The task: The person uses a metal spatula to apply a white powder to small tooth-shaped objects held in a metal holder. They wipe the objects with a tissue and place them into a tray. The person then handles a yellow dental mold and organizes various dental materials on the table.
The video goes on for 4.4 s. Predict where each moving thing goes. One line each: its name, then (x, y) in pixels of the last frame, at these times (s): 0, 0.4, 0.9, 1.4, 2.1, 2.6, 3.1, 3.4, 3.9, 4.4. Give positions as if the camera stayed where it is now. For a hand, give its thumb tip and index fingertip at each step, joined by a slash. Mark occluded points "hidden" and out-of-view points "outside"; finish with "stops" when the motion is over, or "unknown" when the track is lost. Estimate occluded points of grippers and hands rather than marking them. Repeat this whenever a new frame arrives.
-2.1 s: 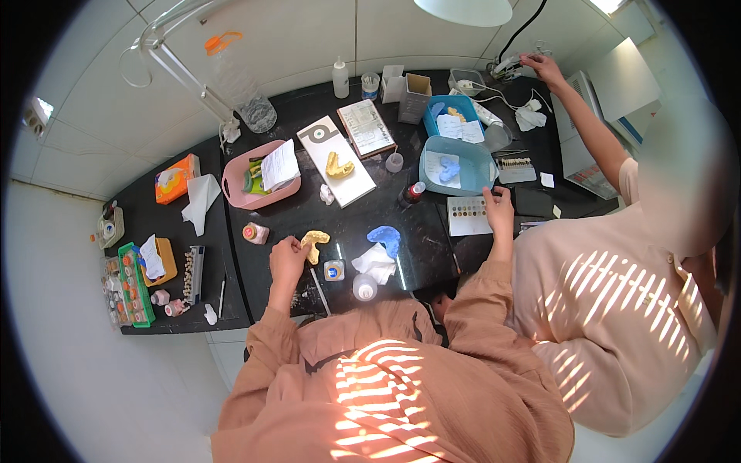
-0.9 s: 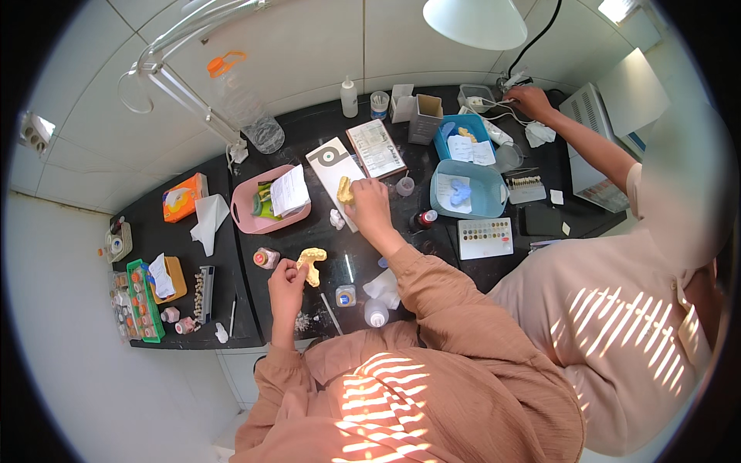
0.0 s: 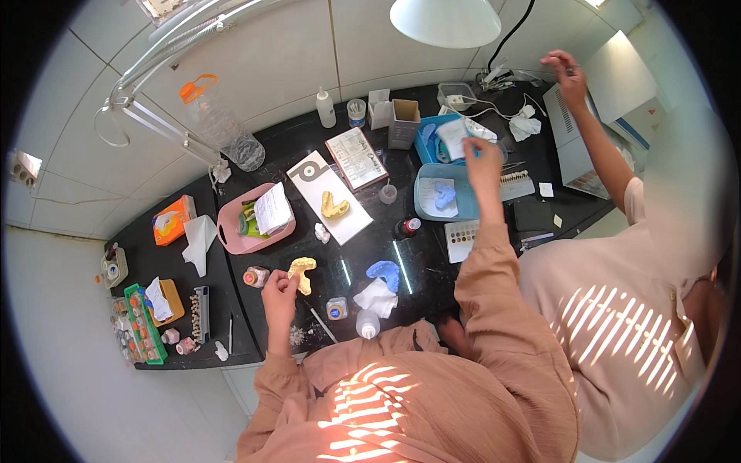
yellow dental mold: (333, 206) (333, 206) (333, 206) (333, 206) (333, 206) (333, 206) (333, 206) (331, 203) (443, 141) (442, 149)
handwritten paper slip: (454, 137) (471, 122) (439, 148) stops
right hand: (465, 143)/(468, 140) (472, 140)/(473, 132) (461, 147)/(460, 142) (449, 279)/(452, 271) (446, 320)/(448, 318) (444, 321)/(446, 319) (346, 211)/(356, 179) (335, 217)/(339, 197) (457, 140)/(450, 132) (452, 143)/(438, 141)

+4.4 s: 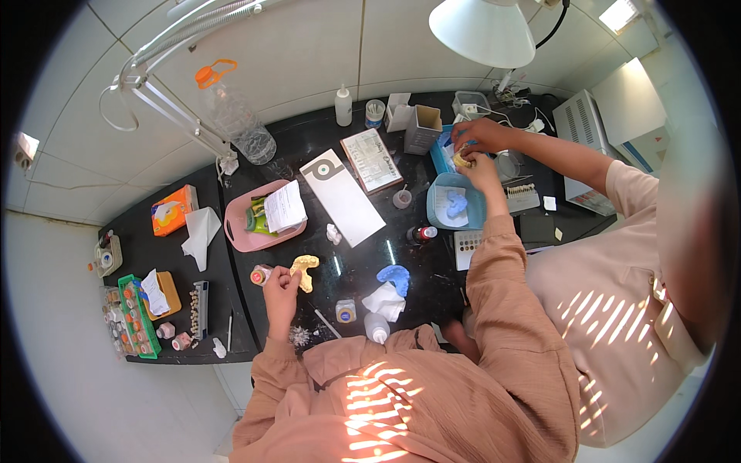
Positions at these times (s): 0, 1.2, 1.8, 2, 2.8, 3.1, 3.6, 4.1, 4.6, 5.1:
yellow dental mold: (303, 270) (316, 270) (313, 276) (316, 280) (314, 281) (312, 283) (320, 286) (298, 293) (331, 281) (338, 305)
yellow dental mold: (462, 159) (453, 300) stops
left hand: (297, 271)/(292, 279) (308, 273)/(304, 280) (306, 278)/(304, 285) (309, 282)/(309, 286) (308, 283)/(309, 290) (305, 286)/(306, 292) (313, 289)/(310, 290) (292, 297)/(292, 299) (325, 289)/(317, 285) (326, 303)/(317, 298)
right hand: (469, 153)/(456, 149) (506, 215)/(526, 198) (460, 252)/(464, 248) (452, 271)/(455, 278) (431, 259)/(436, 264) (462, 243)/(460, 245) (489, 217)/(488, 217) (470, 193)/(474, 190) (451, 215)/(457, 202) (362, 326)/(353, 300)

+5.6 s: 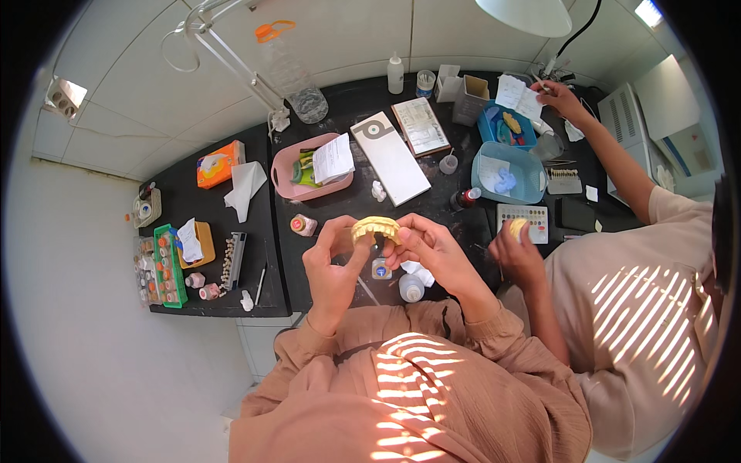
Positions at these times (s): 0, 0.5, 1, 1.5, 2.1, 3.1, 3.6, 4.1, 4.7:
yellow dental mold: (375, 229) (382, 234) (382, 242) (384, 250) (394, 257) (296, 278) (246, 239) (263, 239) (273, 220)
printed paper slip: (332, 159) (332, 159) (332, 159) (332, 159) (332, 159) (334, 151) (345, 109) (305, 139) (337, 127)
left hand: (366, 238)/(356, 228) (379, 240)/(367, 235) (374, 247)/(367, 239) (378, 259)/(372, 248) (385, 264)/(381, 259) (288, 283)/(290, 283) (237, 245)/(244, 245) (252, 243)/(260, 244) (265, 227)/(270, 227)
right hand: (401, 234)/(386, 235) (388, 243)/(383, 225) (388, 250)/(389, 234) (391, 262)/(394, 245) (402, 259)/(404, 252) (359, 139)/(361, 125) (378, 111)/(381, 106) (329, 133)/(332, 132) (364, 127)/(367, 125)

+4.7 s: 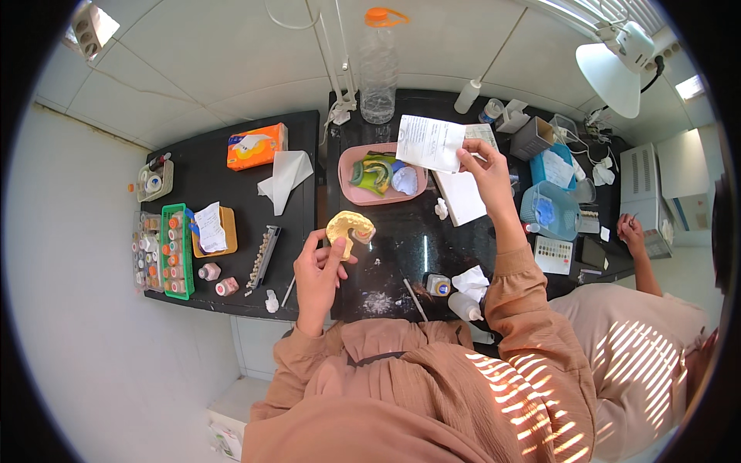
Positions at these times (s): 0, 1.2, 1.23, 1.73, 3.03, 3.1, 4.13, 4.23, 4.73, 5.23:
yellow dental mold: (348, 230) (352, 248) (354, 248) (330, 270) (307, 290) (274, 295) (201, 244) (209, 236) (216, 234) (216, 234)
printed paper slip: (431, 144) (483, 142) (466, 143) (405, 172) stops
creased handwritten paper slip: (210, 228) (210, 228) (210, 228) (210, 228) (210, 228) (210, 228) (243, 196) (235, 206) (187, 208) (188, 215)
left hand: (342, 238)/(340, 235) (342, 250)/(344, 250) (342, 251)/(345, 250) (317, 273)/(323, 272) (294, 298)/(298, 290) (267, 303)/(272, 296) (199, 250)/(198, 250) (207, 238)/(204, 236) (127, 262)/(121, 254) (142, 436)/(120, 421)
right hand: (458, 151)/(457, 148) (509, 160)/(508, 156) (493, 157)/(492, 153) (436, 164)/(439, 154) (327, 312)/(319, 273) (305, 310)/(296, 275) (257, 200)/(264, 199) (251, 208)/(256, 203) (209, 218)/(206, 211) (216, 219)/(208, 213)

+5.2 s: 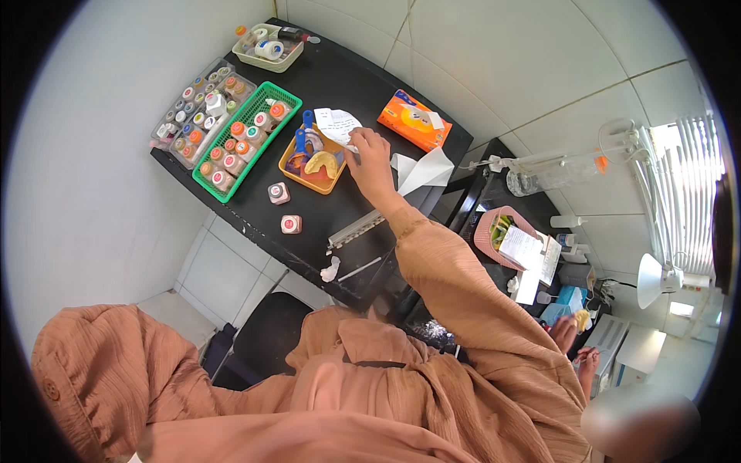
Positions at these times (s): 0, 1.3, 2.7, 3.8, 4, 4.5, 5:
creased handwritten paper slip: (337, 126) (341, 140) (370, 211) (367, 247) (355, 239) hidden hidden
right hand: (348, 153)/(350, 141) (354, 238)/(361, 217) (395, 225)/(397, 203) (381, 273)/(387, 262) (381, 286)/(386, 271) (406, 301)/(410, 286) (415, 303)/(418, 287)

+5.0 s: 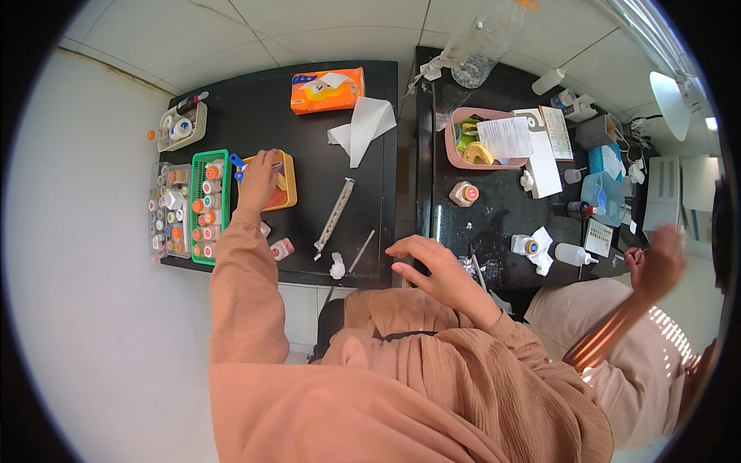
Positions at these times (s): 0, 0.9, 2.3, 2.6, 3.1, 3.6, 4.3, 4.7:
tooth shade guide holder: (335, 216) (364, 216) (500, 80) (493, 82) (482, 70) (467, 80) (502, 93) (496, 97)
long flat white box: (538, 153) (538, 153) (538, 153) (538, 153) (524, 131) (492, 104) (510, 110) (510, 110)
left hand: (277, 172)/(276, 155) (352, 227)/(342, 226) (456, 83)/(445, 78) (444, 83)/(436, 78) (422, 82)/(410, 74) (400, 102)/(387, 92) (443, 96)/(435, 90) (435, 102)/(428, 95)
right hand: (397, 270)/(394, 253) (436, 244)/(436, 223) (514, 94)/(523, 89) (515, 107)/(522, 97) (509, 157)/(512, 114) (479, 125)/(461, 99) (509, 112)/(508, 92) (503, 116)/(506, 95)

